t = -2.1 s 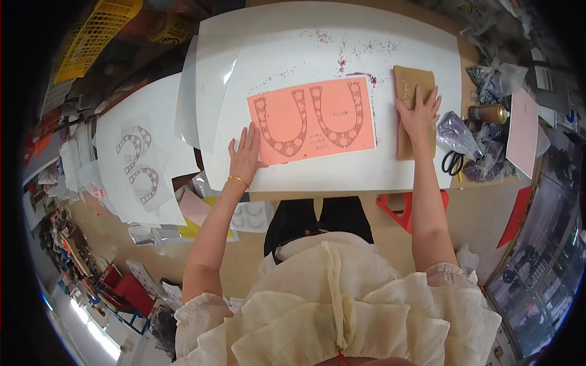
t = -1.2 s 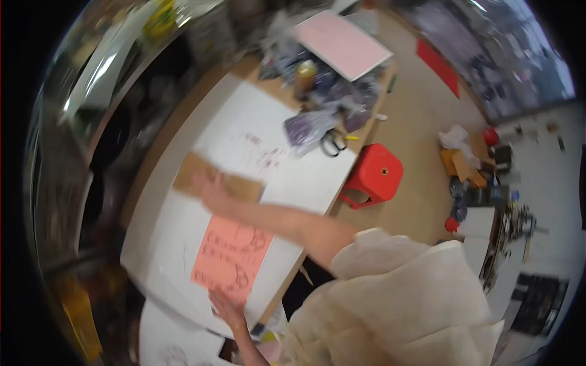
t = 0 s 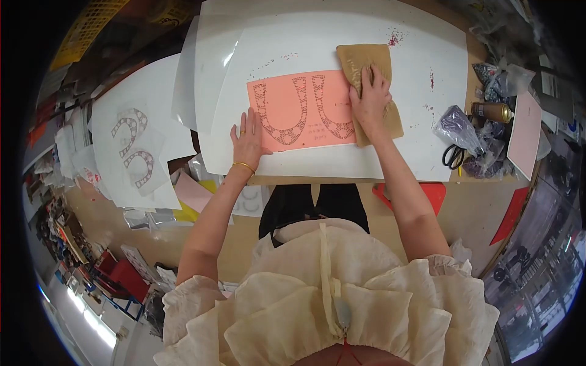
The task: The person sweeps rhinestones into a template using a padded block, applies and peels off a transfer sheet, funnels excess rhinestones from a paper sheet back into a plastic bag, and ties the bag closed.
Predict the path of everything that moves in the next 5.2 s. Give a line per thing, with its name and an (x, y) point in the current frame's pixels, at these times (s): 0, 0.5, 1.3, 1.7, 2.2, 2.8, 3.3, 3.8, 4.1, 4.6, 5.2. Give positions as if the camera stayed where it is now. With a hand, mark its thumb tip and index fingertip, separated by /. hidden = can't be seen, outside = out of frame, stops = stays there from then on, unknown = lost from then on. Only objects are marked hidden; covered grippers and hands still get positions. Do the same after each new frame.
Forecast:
tan padded block: (369, 93) (384, 83) (413, 95) stops
right hand: (351, 88)/(361, 70) (367, 76)/(377, 61) (387, 124)/(389, 112) (383, 144)/(383, 133) (348, 151)/(342, 139) (346, 151)/(340, 141) (343, 142)/(341, 139) (376, 63)/(377, 53) (280, 95)/(274, 101) (286, 49)/(277, 48) (309, 105)/(300, 102)

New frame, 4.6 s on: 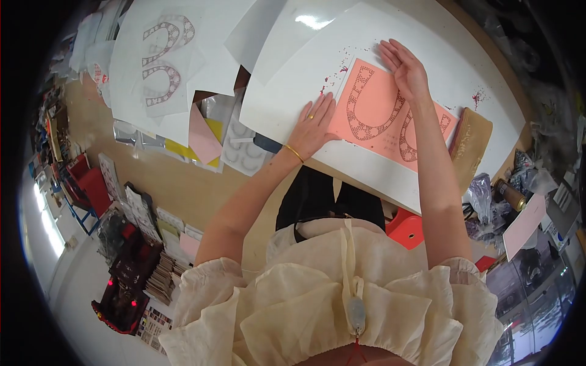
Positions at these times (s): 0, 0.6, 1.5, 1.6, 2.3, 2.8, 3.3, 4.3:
translucent transfer sheet with backing: (280, 32) (280, 32) (280, 32) (280, 32) (280, 32) (284, 19) (280, 17) (254, 166)
left hand: (339, 136)/(334, 100) (364, 77)/(363, 41) (342, 63)/(343, 53) (333, 77)/(333, 67) (312, 114)/(312, 102) (276, 81)/(265, 75) (239, 54)/(229, 47) (175, 232)/(146, 214)
right hand: (400, 51)/(388, 43) (392, 116)/(384, 107) (454, 119)/(456, 109) (454, 121)/(456, 110) (445, 130)/(446, 120) (414, 131)/(411, 123) (399, 143)/(395, 137) (352, 148)/(344, 143)

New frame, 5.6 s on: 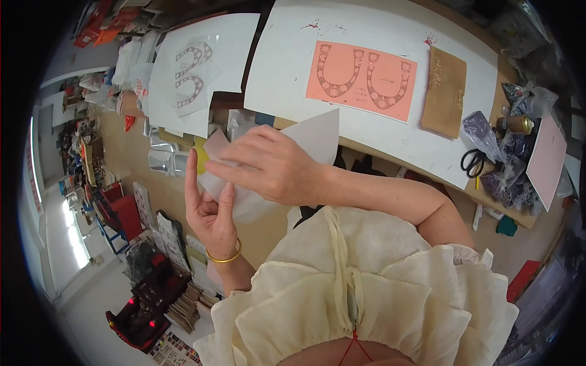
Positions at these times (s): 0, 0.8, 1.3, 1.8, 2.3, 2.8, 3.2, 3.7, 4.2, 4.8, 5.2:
translucent transfer sheet with backing: (279, 165) (287, 152) (295, 140) (271, 164) (259, 161) (221, 134) (301, 65) (296, 66) (300, 66) (299, 65) (305, 67)
left hand: (228, 187)/(187, 156) (229, 164)/(216, 131) (245, 158)/(234, 115) (235, 159)/(243, 145) (258, 149)/(251, 139) (228, 88)/(227, 82) (205, 76)/(205, 75) (195, 64)/(187, 59) (205, 69)/(202, 53) (196, 61)/(194, 46) (201, 62)/(200, 47)
right hand: (235, 175)/(213, 165) (254, 180)/(250, 188) (269, 165)/(262, 176) (260, 170)/(250, 176) (277, 143)/(263, 156) (369, 35)/(365, 26) (427, 48)/(431, 44) (446, 70)/(454, 51) (418, 93)/(429, 63) (415, 96)/(425, 67) (411, 100)/(417, 72)

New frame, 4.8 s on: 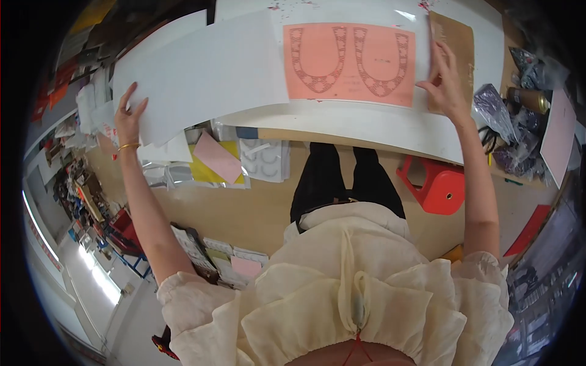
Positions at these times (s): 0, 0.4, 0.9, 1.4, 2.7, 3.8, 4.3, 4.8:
translucent transfer sheet with backing: (266, 69) (276, 66) (277, 68) (273, 67) (294, 57) (300, 60) (289, 59) (292, 61)
left hand: (145, 102)/(136, 85) (151, 99)/(143, 82) (154, 95)/(147, 79) (159, 89)/(152, 74) (234, 63)/(227, 43) (321, 65)/(299, 39) (286, 59)/(284, 38) (290, 58)/(289, 38)
right hand: (420, 81)/(430, 44) (414, 82)/(418, 47) (408, 82)/(414, 48) (405, 81)/(413, 47) (404, 76)/(409, 47) (378, 49)/(390, 29) (300, 52)/(297, 30) (330, 113)/(328, 87)

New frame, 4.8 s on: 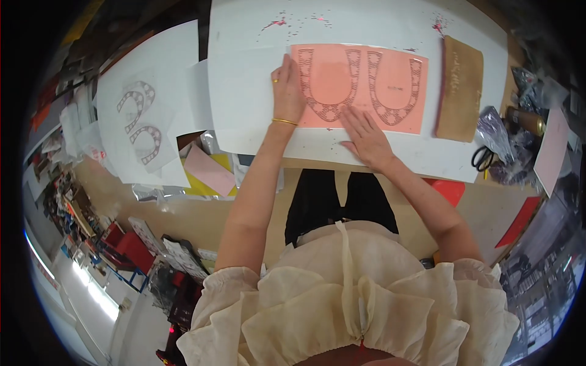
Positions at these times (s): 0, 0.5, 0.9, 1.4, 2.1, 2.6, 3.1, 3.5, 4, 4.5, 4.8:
pink rhinestone template: (359, 88) (359, 88) (359, 88) (359, 88) (359, 88) (359, 88) (359, 88) (359, 88) (359, 88) (359, 88) (403, 118)
translucent transfer sheet with backing: (302, 87) (308, 88) (310, 86) (308, 86) (322, 92) (316, 91) (316, 98) (337, 94) (368, 98) (410, 132) (453, 161)
left hand: (299, 82)/(298, 61) (299, 81)/(299, 60) (297, 81)/(298, 60) (298, 82)/(298, 60) (310, 85)/(309, 63) (308, 89)/(310, 64) (309, 97)/(312, 71) (310, 99)/(319, 72) (323, 101)/(338, 73) (372, 111)/(411, 83) (435, 141)/(476, 102)
right hand: (341, 143)/(340, 115) (392, 122)/(410, 103) (394, 69)/(412, 51) (426, 75)/(433, 77) (396, 99)/(397, 88) (319, 38)/(316, 34) (342, 99)/(343, 95) (335, 141)/(329, 131) (350, 141)/(344, 124) (399, 130)/(415, 107) (437, 121)/(451, 113)

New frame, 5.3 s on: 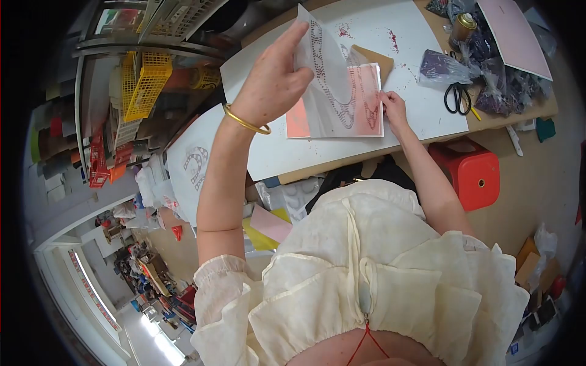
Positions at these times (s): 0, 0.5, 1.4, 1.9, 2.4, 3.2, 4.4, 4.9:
translucent transfer sheet with backing: (334, 84) (353, 80) (259, 74) (219, 122) (180, 205) (158, 195) (196, 163) (196, 163)
left hand: (300, 72)/(309, 31) (326, 71)/(342, 28) (185, 102)/(186, 19) (166, 180)/(141, 148) (169, 236)/(149, 223) (161, 219)/(144, 216) (234, 131)/(222, 123) (216, 160)/(209, 161)
right hand: (384, 90)/(381, 95) (375, 61)/(375, 70) (363, 56)/(356, 60) (333, 64)/(324, 49) unknown

